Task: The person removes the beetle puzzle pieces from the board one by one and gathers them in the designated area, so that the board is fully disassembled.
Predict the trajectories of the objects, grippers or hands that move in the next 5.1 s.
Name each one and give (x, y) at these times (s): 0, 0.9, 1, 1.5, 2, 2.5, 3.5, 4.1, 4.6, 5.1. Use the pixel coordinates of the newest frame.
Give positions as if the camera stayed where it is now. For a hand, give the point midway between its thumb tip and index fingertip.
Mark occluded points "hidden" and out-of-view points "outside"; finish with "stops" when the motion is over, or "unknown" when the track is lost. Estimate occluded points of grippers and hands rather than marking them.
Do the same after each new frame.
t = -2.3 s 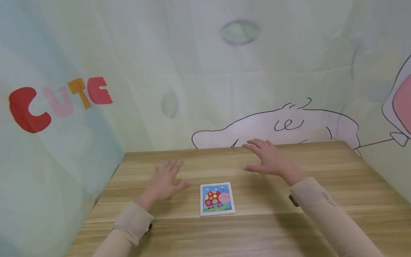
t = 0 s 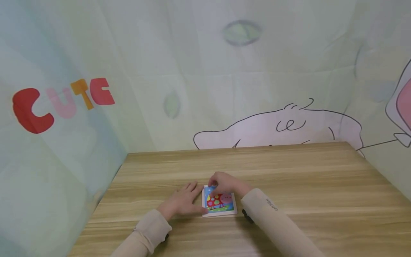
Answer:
blue sky corner puzzle piece: (209, 191) (209, 190) (208, 189) (209, 189) (210, 189) (210, 188) (239, 174) (248, 173) stops
right hand: (201, 191) (202, 188) (202, 188) (202, 187) (203, 187) (204, 187) (232, 170) (241, 169) (242, 171) (242, 172)

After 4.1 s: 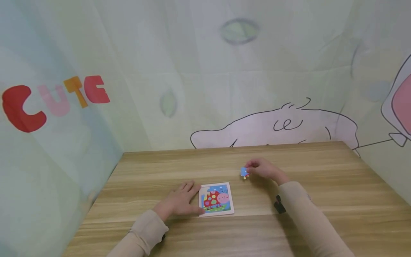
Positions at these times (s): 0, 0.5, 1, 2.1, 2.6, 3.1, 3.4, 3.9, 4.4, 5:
right hand: (238, 169) (239, 170) (239, 172) (235, 169) (213, 172) (204, 183) (203, 187) (202, 190) stops

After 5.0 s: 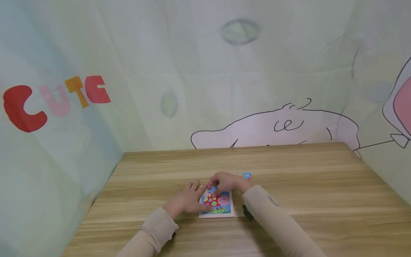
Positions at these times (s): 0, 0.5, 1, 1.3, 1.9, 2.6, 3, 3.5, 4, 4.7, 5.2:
blue and red edge puzzle piece: (213, 189) (213, 189) (214, 189) (215, 189) (215, 189) (225, 180) (243, 172) (256, 171) (264, 170) (264, 173) (263, 174)
right hand: (203, 192) (203, 191) (205, 190) (205, 190) (205, 190) (215, 180) (232, 172) (247, 171) (256, 170) (255, 172) (254, 173)

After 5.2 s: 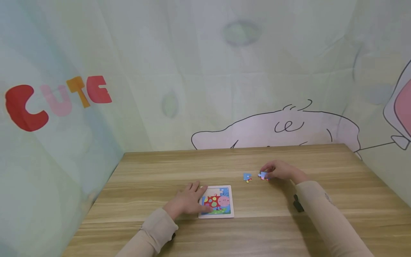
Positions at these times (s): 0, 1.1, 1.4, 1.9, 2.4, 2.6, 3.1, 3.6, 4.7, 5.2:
right hand: (255, 174) (242, 167) (229, 173) (216, 186) (213, 193) (213, 194) (213, 195) (213, 195) (216, 191) (218, 189)

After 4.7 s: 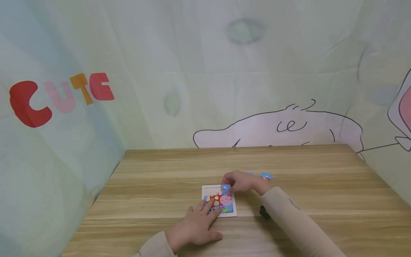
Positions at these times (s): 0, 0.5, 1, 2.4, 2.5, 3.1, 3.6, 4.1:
blue puzzle piece with antennae: (226, 188) (229, 186) (246, 178) (283, 174) stops
right hand: (217, 189) (220, 187) (236, 178) (273, 173) (273, 173) (273, 174) (271, 173) (257, 163)

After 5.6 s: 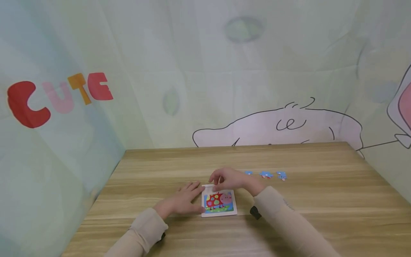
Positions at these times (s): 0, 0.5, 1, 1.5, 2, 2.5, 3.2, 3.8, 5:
red spotted shell puzzle piece: (209, 198) (209, 198) (209, 199) (209, 198) (209, 198) (208, 198) (209, 198) (211, 195) (248, 188)
right hand: (203, 185) (201, 194) (201, 198) (202, 199) (202, 199) (202, 195) (203, 194) (205, 192) (241, 186)

